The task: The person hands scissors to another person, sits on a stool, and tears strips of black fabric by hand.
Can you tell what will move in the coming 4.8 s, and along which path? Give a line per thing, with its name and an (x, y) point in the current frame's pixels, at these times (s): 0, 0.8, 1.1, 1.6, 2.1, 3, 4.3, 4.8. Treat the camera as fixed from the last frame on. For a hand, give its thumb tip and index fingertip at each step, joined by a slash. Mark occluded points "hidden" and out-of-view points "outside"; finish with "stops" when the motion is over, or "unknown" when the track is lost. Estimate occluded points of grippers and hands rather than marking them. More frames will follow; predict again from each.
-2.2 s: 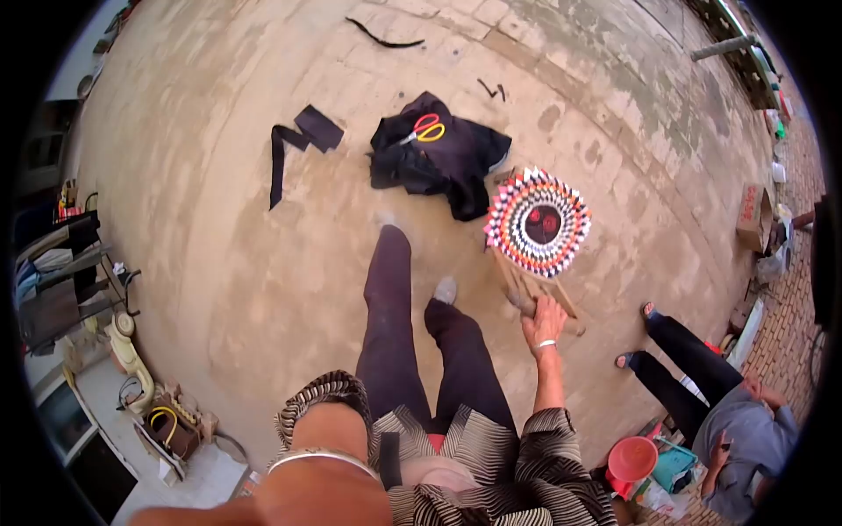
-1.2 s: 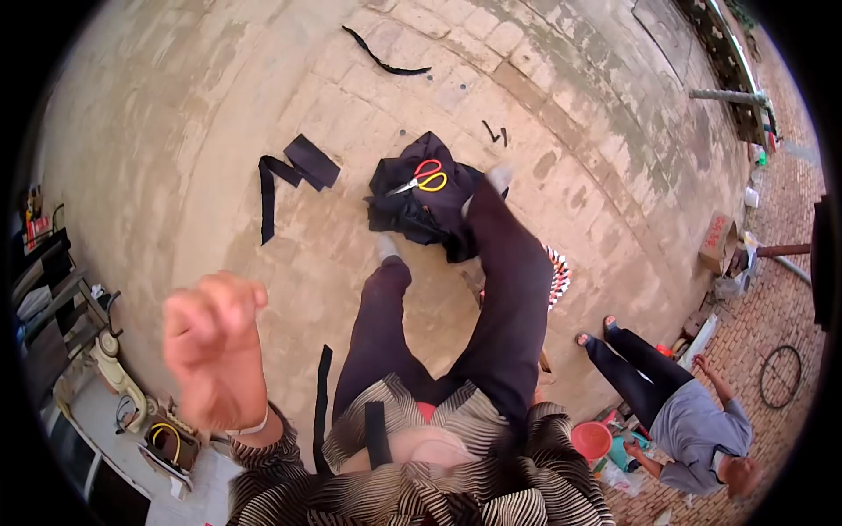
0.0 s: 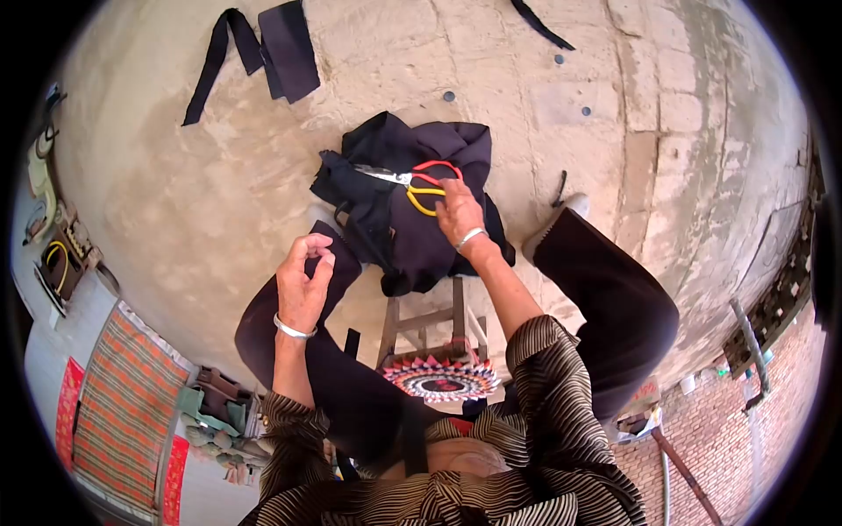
red and yellow handled scissors: (418, 184) (527, 158) (731, 332) (633, 453) (620, 460) (604, 479) hidden hidden
left hand: (330, 259)/(325, 245) (323, 265)/(314, 249) (338, 274)/(330, 264) (349, 283)/(340, 274) (353, 292)/(343, 279) (361, 321)/(353, 308) unknown
right hand: (440, 205)/(441, 186) (544, 191)/(554, 178) (721, 359)/(714, 359) (640, 456)/(638, 459) (625, 462)/(623, 465) (615, 493)/(611, 478) unknown

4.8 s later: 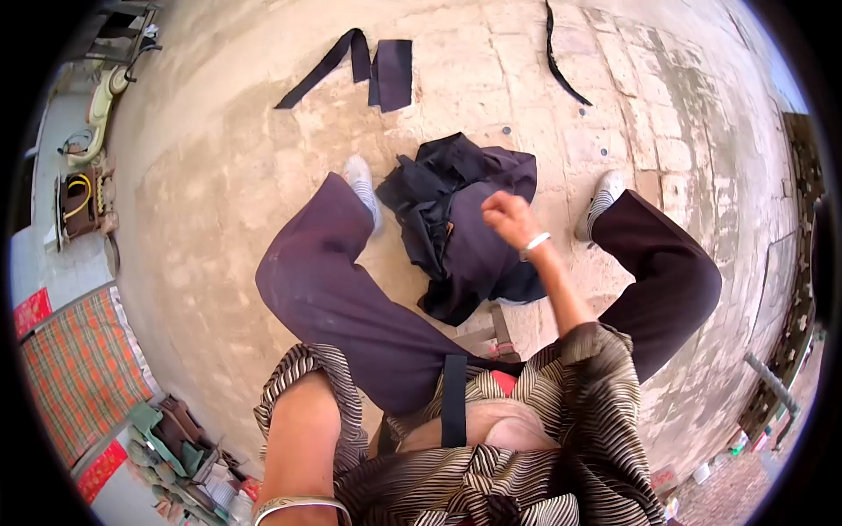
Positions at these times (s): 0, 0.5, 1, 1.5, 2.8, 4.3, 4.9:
large black fabric garment: (460, 224) (471, 217) (463, 221) (483, 230) (477, 219) (506, 224) (475, 223)

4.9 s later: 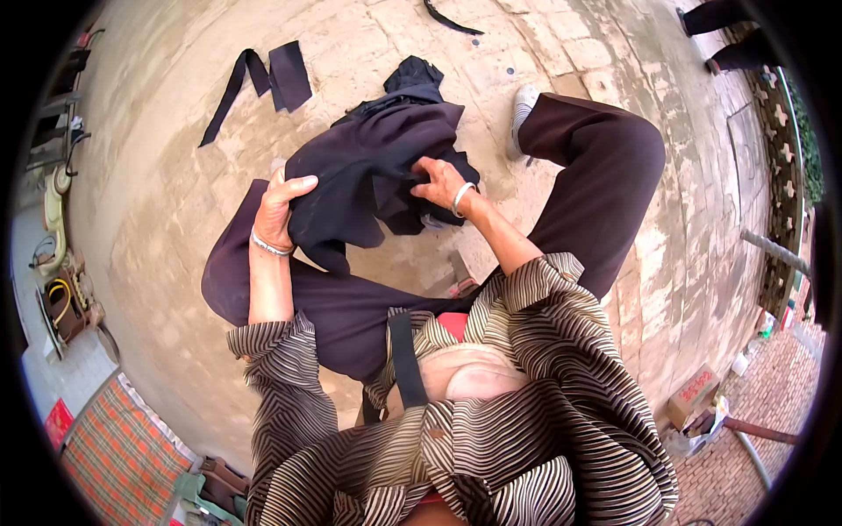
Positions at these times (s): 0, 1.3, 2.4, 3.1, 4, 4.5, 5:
large black fabric garment: (379, 168) (394, 161) (387, 155) (386, 150) (393, 157) (386, 131) (424, 136)
left hand: (314, 178)/(323, 160) (345, 148)/(333, 113) (353, 161)/(335, 155) (353, 150)/(365, 123) (379, 173)/(388, 172) (394, 183)/(391, 182) (393, 185)/(388, 187)
right hand: (414, 187)/(415, 166) (473, 140)/(456, 138) (460, 139)/(479, 118) (418, 170)/(407, 150) (415, 164)/(412, 172) (411, 177)/(411, 171) (414, 186)/(416, 183)

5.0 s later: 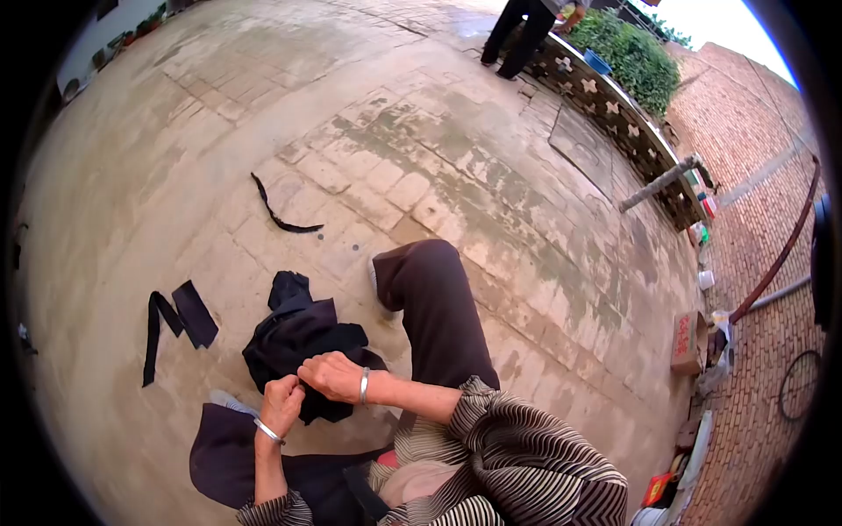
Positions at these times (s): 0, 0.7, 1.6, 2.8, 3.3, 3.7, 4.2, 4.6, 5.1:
large black fabric garment: (303, 345) (308, 351) (278, 368) (286, 368) (281, 362) (281, 361) (298, 349) (300, 350) (294, 358)
left hand: (299, 387)/(297, 389) (304, 392)/(304, 390) (292, 383)/(299, 383) (291, 391)/(298, 379) (286, 377)/(292, 370) (285, 379)/(289, 367) (306, 377)/(311, 392) (322, 374)/(324, 393) (353, 398)/(350, 411)
right hand: (313, 382)/(312, 379) (316, 387)/(314, 381) (295, 369)/(300, 375) (301, 367)/(297, 371) (298, 378)/(287, 352) (300, 376)/(291, 368) (308, 371)/(306, 365) (318, 367)/(312, 355) (336, 347)/(336, 349)

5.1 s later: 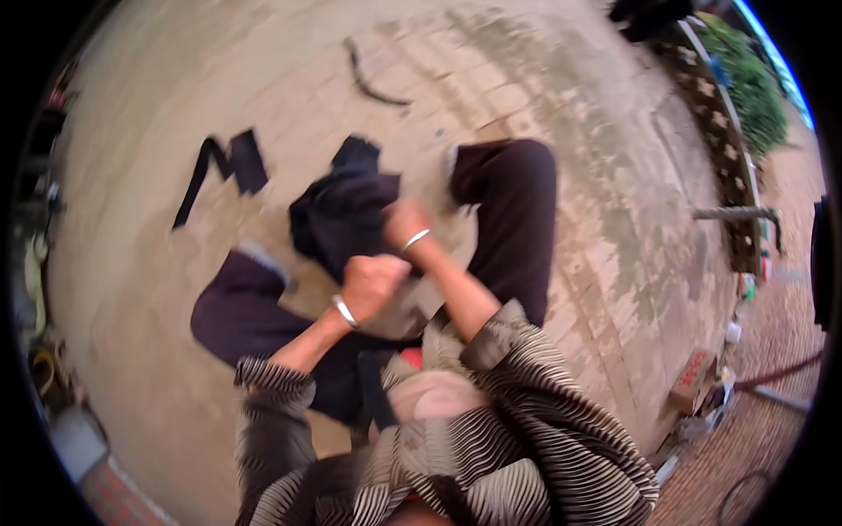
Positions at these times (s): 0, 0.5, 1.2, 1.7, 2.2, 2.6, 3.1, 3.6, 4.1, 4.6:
large black fabric garment: (349, 214) (344, 220) (320, 227) (328, 230) (331, 226) (347, 212) (340, 201) (349, 225) (338, 215) (329, 205)
left hand: (400, 271)/(391, 285) (284, 219)/(301, 230) (232, 220)/(250, 240) (116, 320)/(125, 326) (115, 319)/(124, 321) (232, 207)/(219, 199) (433, 191)/(436, 171) (349, 224)/(362, 217) (326, 224)/(343, 224) (343, 232)/(362, 235)
right hand: (394, 218)/(393, 220) (421, 147)/(407, 152) (357, 245)/(357, 239) (488, 155)/(487, 156) (576, 105)/(581, 105) (543, 81)/(555, 76) (547, 48)/(566, 59) (479, 106)/(486, 106) (446, 113)/(452, 116) (367, 216)/(348, 206)

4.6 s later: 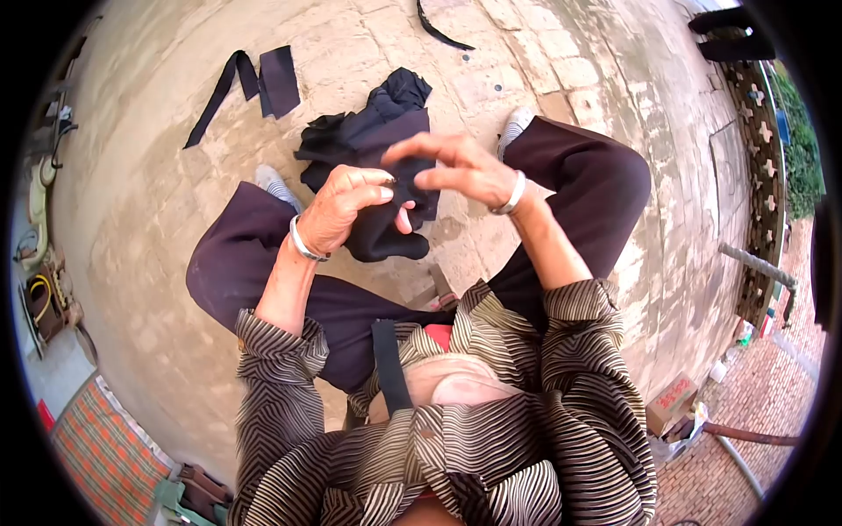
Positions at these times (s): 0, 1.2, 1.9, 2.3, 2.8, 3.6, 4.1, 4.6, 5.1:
large black fabric garment: (375, 158) (385, 173) (369, 175) (363, 165) (365, 169) (375, 175) (375, 158) (407, 159) (410, 164)
left hand: (389, 197)/(409, 201) (398, 212)/(402, 224) (425, 366)/(438, 352) (406, 255)/(408, 258) (387, 209)/(393, 208) (378, 201)/(384, 203) (396, 204)/(400, 210) (386, 190)/(389, 203) (397, 200)/(397, 199)
right hand: (421, 182)/(398, 163) (436, 226)/(426, 233) (488, 371)/(486, 353) (455, 256)/(449, 249) (425, 205)/(421, 197) (429, 181)/(424, 185) (415, 180)/(413, 177) (396, 210)/(385, 241) (430, 190)/(434, 191)

